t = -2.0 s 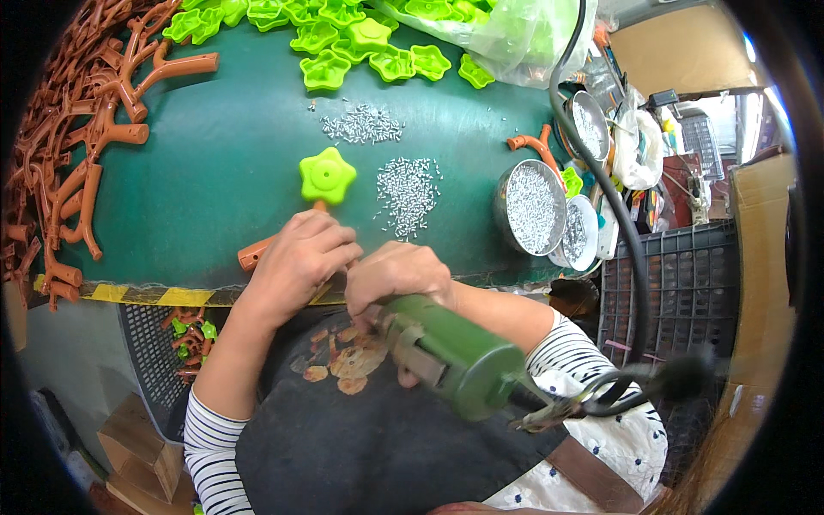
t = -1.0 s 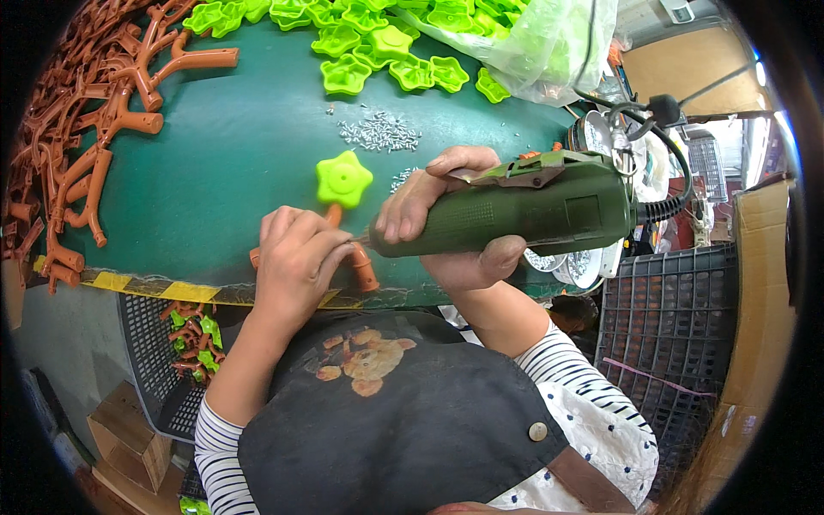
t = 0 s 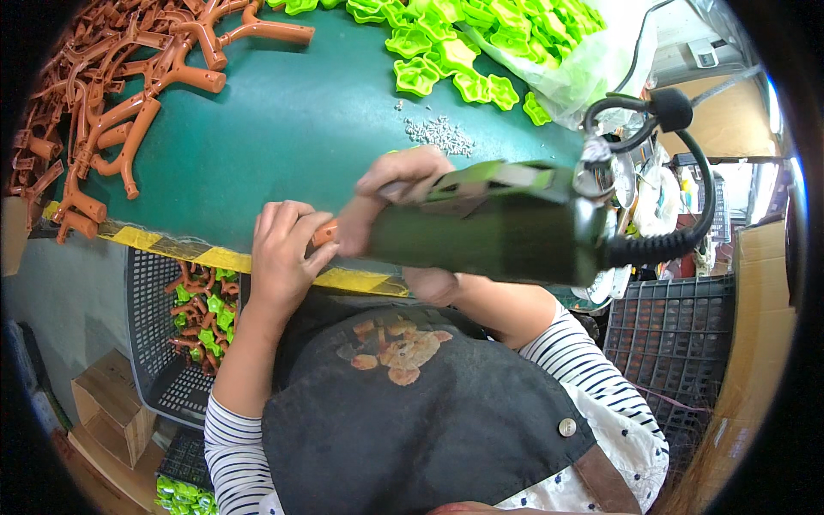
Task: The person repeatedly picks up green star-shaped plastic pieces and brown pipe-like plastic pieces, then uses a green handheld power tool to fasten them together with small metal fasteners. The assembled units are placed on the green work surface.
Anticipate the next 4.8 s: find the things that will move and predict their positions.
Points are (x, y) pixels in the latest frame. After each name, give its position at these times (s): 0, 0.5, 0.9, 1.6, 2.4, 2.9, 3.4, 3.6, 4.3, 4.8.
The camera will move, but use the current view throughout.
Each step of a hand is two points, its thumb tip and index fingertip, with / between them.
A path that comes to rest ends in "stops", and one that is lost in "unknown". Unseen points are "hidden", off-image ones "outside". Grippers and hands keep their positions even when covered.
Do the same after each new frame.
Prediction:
green electric screwdriver: (483, 225) (386, 252) (599, 188) (575, 156) (586, 142) stops
brown branch with green star: (330, 232) (400, 189) (386, 218) hidden hidden hidden hidden hidden hidden hidden
brown Y-shaped plastic branch: (255, 28) (255, 28) (255, 28) (255, 28) (273, 111) (274, 136) (275, 129) (285, 135) (257, 174) (272, 148)
green plastic star half: hidden hidden hidden hidden outside outside outside outside outside (319, 108)
left hand: (331, 247)/(325, 220) (325, 238)/(324, 217) (332, 248)/(331, 214) (94, 260)/(99, 245) (239, 104)/(251, 83) (270, 126)/(264, 116) (276, 135)/(268, 107) (275, 138)/(274, 105) (281, 167)/(280, 151) (298, 140)/(293, 124)
right hand: (391, 311)/(358, 193) (342, 316)/(297, 210) (609, 179)/(573, 139) (567, 135)/(566, 141) (320, 126)/(303, 71) (274, 153)/(283, 123) (262, 132)/(273, 76) (268, 135)/(272, 90) (272, 21)/(275, 3) (332, 147)/(327, 111)

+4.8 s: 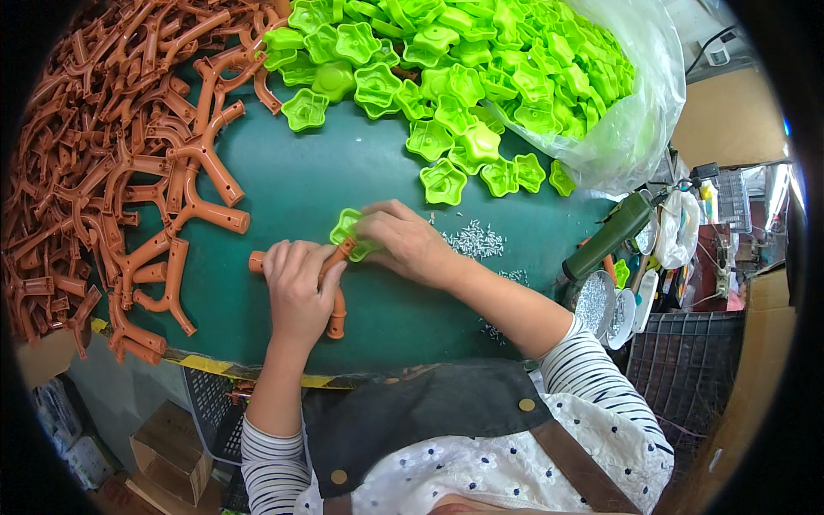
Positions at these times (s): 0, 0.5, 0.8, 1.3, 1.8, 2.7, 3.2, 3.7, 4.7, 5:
brown Y-shaped plastic branch: (313, 270) (317, 273) (316, 276) (306, 285) (299, 285) (304, 285) (400, 326) stops
brown Y-shaped plastic branch: (203, 149) (203, 149) (203, 149) (203, 149) (203, 149) (203, 149) (203, 156) (312, 195) (310, 241) (310, 250)
green plastic star half: (352, 236) (355, 241) (358, 247) (351, 261) (347, 274) (353, 276) (446, 316) stops
green plastic star half: (429, 139) (429, 139) (429, 139) (378, 177) (350, 263) (352, 275) (446, 314) stops
green plastic star half: (443, 183) (443, 183) (443, 183) (443, 183) (443, 183) (443, 183) (443, 183) (378, 193) (390, 179) (390, 179)
left hand: (338, 266)/(330, 253) (341, 266)/(329, 259) (338, 273)/(326, 236) (334, 289)/(313, 242) (344, 287)/(315, 250) (346, 290)/(335, 258) (224, 156)/(187, 162) (294, 206)/(308, 179) (332, 256)/(322, 230) (333, 262)/(324, 235)
right hand: (370, 261)/(359, 233) (371, 270)/(361, 237) (378, 273)/(377, 233) (376, 200)/(381, 173) (363, 294)/(339, 226) (366, 276)/(357, 259) (434, 312)/(430, 263) (379, 194)/(358, 176) (351, 251)/(342, 217) (355, 260)/(345, 220)

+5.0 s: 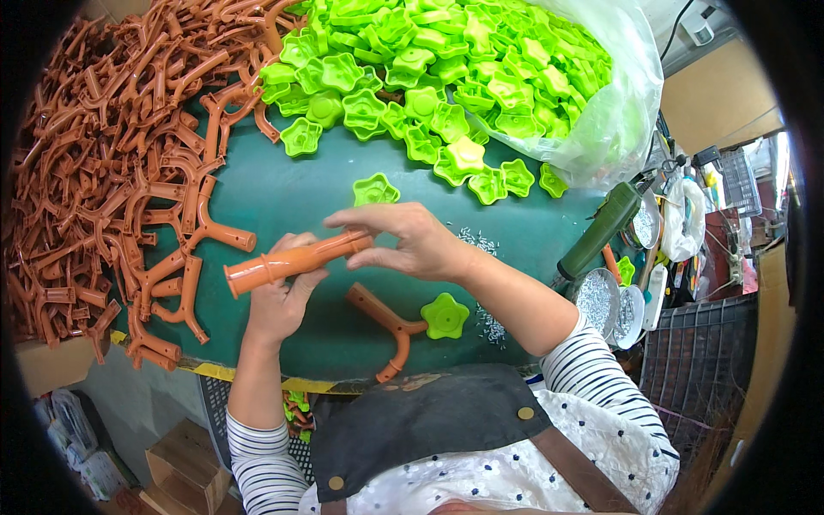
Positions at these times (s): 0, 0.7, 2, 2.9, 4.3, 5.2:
brown Y-shaped plastic branch: (304, 257) (296, 220) (316, 210) (313, 204) (309, 190) (308, 187)
brown Y-shaped plastic branch: (206, 228) (206, 228) (206, 228) (206, 228) (206, 228) (258, 255)
green plastic star half: (375, 192) (373, 197) (355, 195) (360, 199) (350, 176) (347, 173)
green plastic star half: hidden hidden hidden (363, 183) (349, 172) (347, 167)
left hand: (328, 270)/(320, 246) (289, 225)/(300, 205) (336, 207)/(330, 180) (348, 197)/(335, 160) (296, 206)/(286, 180) (242, 265)/(238, 250)
right hand: (345, 266)/(335, 230) (371, 195)/(367, 167) (362, 204)/(356, 187) (368, 188)/(355, 144) (362, 199)/(340, 156) (285, 266)/(283, 253)

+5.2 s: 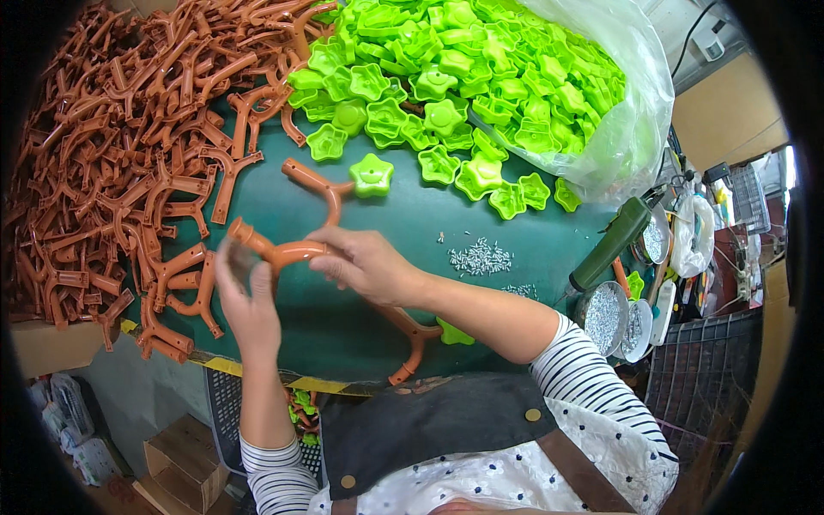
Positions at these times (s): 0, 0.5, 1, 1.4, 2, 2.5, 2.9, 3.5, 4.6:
brown Y-shaped plastic branch: (279, 254) (282, 313) (274, 330) (284, 326) (281, 335) (283, 337) (281, 338) (274, 341) (300, 368)
green plastic star half: (327, 142) (322, 143) (324, 293) (320, 303) (320, 317) (320, 317) (320, 317) (317, 322) (341, 333)
green plastic star half: hidden hidden hidden hidden hidden (466, 168) (454, 168) (307, 314) (333, 335)
left hand: (264, 262)/(260, 248) (298, 315)/(293, 301) (296, 328)/(284, 316) (311, 324)/(297, 309) (300, 334)/(282, 300) (287, 329)/(269, 305) (288, 328)/(276, 308) (304, 324)/(291, 298) (215, 312)/(205, 319)
right hand: (308, 265)/(305, 253) (329, 138)/(333, 141) (333, 298)/(336, 286) (332, 302)/(327, 294) (463, 184)/(472, 156) (458, 189)/(477, 131) (431, 188)/(450, 138) (331, 339)/(297, 287) (352, 345)/(320, 322)

